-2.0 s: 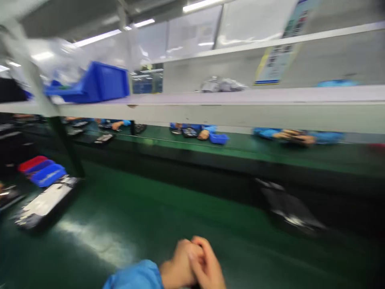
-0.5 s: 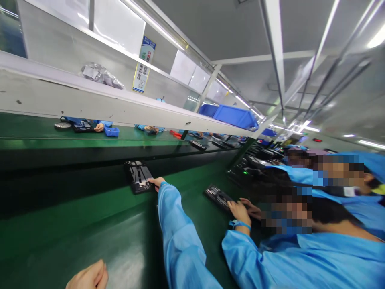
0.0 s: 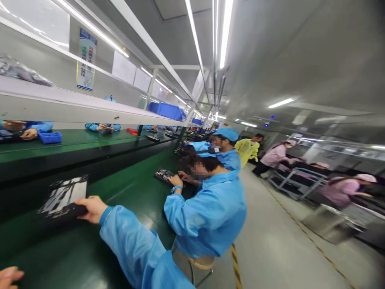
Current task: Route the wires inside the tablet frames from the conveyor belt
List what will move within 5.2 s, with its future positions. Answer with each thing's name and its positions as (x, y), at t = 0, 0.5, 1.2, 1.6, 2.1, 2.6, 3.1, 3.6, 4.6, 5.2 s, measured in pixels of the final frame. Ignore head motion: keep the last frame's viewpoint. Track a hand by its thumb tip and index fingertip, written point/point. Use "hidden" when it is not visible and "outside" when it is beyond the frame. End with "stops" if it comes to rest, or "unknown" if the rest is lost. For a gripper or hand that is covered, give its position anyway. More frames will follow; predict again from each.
open black tablet frame with silver interior: (64, 199) outside outside outside outside outside outside outside outside outside
right hand: (73, 202)/(78, 201) outside outside outside outside outside outside outside outside outside

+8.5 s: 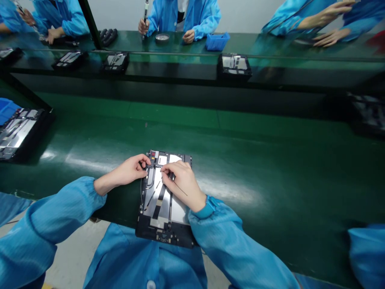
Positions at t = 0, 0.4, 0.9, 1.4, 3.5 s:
open black tablet frame with silver interior: (166, 198) (166, 198) (166, 199) (165, 198) (144, 176)
left hand: (147, 173)/(150, 166) (147, 174)/(150, 166) (147, 174)/(150, 166) (146, 174)/(150, 166) (133, 157)/(135, 144)

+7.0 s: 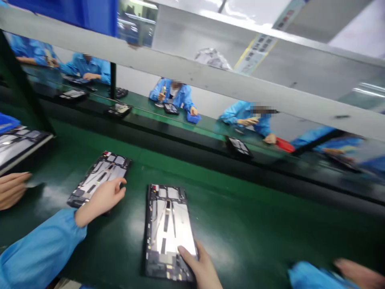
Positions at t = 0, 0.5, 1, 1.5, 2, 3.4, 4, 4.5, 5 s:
open black tablet frame with silver interior: (169, 231) (165, 237) stops
left hand: (124, 186)/(126, 181) (157, 217)/(157, 217) (158, 218)/(156, 217) (147, 203)/(149, 198) (152, 202)/(151, 202) (151, 198)/(151, 201) (153, 196)/(152, 201) (160, 210)/(157, 205) (167, 218)/(163, 214)
right hand: (180, 242)/(181, 234) (187, 236)/(186, 226) (178, 208)/(173, 205) (174, 199)/(171, 201) (165, 209)/(165, 203) (169, 211)/(164, 209) (175, 217)/(172, 218) (179, 206)/(175, 202) (182, 216)/(179, 211)

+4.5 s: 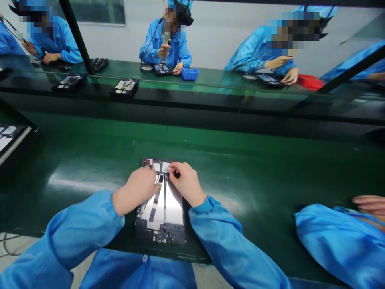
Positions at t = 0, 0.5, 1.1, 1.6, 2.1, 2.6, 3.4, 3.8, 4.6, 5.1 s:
left hand: (153, 180)/(151, 176) (162, 186)/(158, 183) (173, 176)/(174, 178) (174, 174)/(174, 178) (177, 174)/(174, 176) (170, 172)/(171, 175) (171, 171)/(171, 174) (151, 162)/(154, 161) (136, 189)/(139, 188) (140, 196)/(137, 186)
right hand: (174, 173)/(169, 169) (177, 182)/(174, 178) (183, 180)/(183, 176) (184, 180)/(185, 177) (181, 175)/(183, 171) (178, 176)/(179, 171) (178, 177)/(178, 171) (186, 170)/(188, 165) (143, 199)/(143, 200) (149, 199)/(146, 200)

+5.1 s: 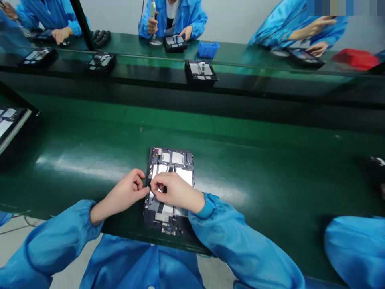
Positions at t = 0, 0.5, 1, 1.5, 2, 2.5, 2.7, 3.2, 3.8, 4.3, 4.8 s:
left hand: (148, 187)/(145, 177) (150, 194)/(145, 187) (148, 188)/(145, 182) (151, 182)/(145, 179) (149, 181)/(145, 173) (151, 172)/(145, 164) (153, 167)/(147, 160) (157, 163)/(147, 159) (155, 162)/(147, 161) (150, 177)/(148, 167) (150, 179)/(147, 170)
right hand: (158, 190)/(155, 192) (154, 181)/(152, 184) (155, 178)/(153, 181) (155, 177)/(153, 179) (156, 168)/(155, 169) (158, 162)/(155, 159) (158, 161)/(156, 158) (161, 161)/(157, 158) (188, 157)/(192, 147) (189, 168)/(196, 155) (188, 170)/(195, 155)

